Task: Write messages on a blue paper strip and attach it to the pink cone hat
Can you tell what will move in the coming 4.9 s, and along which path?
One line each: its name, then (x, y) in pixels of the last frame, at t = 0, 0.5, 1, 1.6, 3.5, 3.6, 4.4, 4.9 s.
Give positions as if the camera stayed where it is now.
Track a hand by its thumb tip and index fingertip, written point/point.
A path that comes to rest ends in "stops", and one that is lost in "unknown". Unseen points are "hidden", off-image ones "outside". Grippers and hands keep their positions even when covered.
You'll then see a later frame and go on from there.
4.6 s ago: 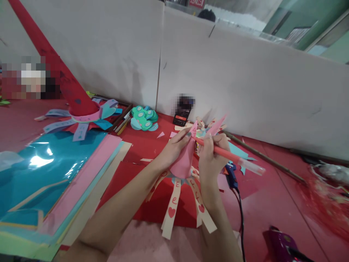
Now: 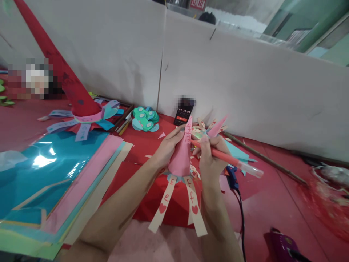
red marker pen: (227, 159) (227, 160) (226, 160) (220, 165) (216, 162) (215, 161) (218, 163) (221, 161)
left hand: (187, 132)/(192, 124) (186, 131)/(190, 123) (185, 131)/(190, 123) (181, 126)/(188, 121) stops
right hand: (204, 136)/(203, 149) (203, 137)/(202, 152) (204, 136)/(203, 151) (197, 143)/(196, 156) (190, 143)/(188, 150) (191, 144)/(192, 156) (193, 143)/(196, 156) (198, 139)/(197, 156)

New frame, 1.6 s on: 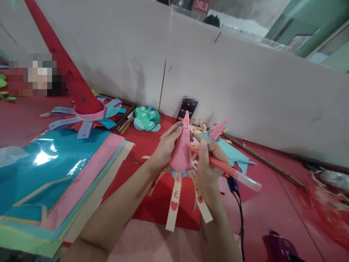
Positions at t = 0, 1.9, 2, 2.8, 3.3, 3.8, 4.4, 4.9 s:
right hand: (200, 144)/(199, 157) (194, 143)/(192, 151) (194, 145)/(195, 157) (197, 144)/(200, 157) (202, 140)/(201, 157) (202, 140)/(202, 156) (201, 141)/(204, 158) (202, 140)/(205, 156)

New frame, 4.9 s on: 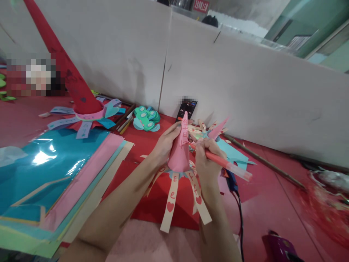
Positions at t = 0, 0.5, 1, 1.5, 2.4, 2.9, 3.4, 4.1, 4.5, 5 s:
pink paper cone hat with lettered strips: (180, 152) (180, 152) (180, 153) (181, 153) (178, 146) (182, 144) (182, 144) (184, 147) stops
red marker pen: (220, 161) (221, 161) (220, 161) (225, 162) (198, 153) (199, 151) (211, 155) (234, 163) (224, 162) (220, 162)
left hand: (184, 126)/(192, 121) (183, 127)/(192, 120) (183, 127)/(189, 121) (183, 127)/(191, 121) (177, 121)/(184, 117) (181, 125)/(190, 122) (182, 124)/(189, 123) (187, 126)/(190, 128) (186, 127)/(188, 126) (184, 125)/(186, 124)
right hand: (201, 140)/(204, 156) (199, 139)/(202, 156) (199, 141)/(204, 159) (204, 141)/(206, 158) (181, 143)/(187, 139) (183, 140)/(192, 137) unknown

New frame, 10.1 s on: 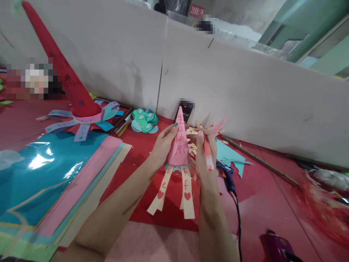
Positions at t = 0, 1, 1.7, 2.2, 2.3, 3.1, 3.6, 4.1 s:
pink paper cone hat with lettered strips: (179, 146) (176, 146) (176, 148) (178, 150) (179, 151) (199, 135) stops
red marker pen: hidden (198, 153) (199, 154) (200, 154) (200, 154) (213, 151) (212, 151) (207, 151)
left hand: (180, 126)/(184, 126) (171, 122)/(179, 128) (172, 121)/(182, 123) (180, 125)/(186, 126) (181, 127)/(186, 127) (198, 149)/(191, 126) (197, 147)/(190, 131) (195, 147)/(191, 127)

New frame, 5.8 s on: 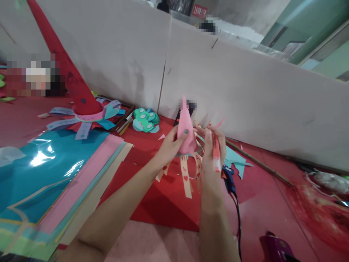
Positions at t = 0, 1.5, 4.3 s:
pink paper cone hat with lettered strips: (186, 136) (201, 136) (198, 142)
red marker pen: (216, 154) (224, 154) hidden
left hand: (188, 130)/(189, 126) (163, 119)/(175, 116) (199, 141)/(198, 132)

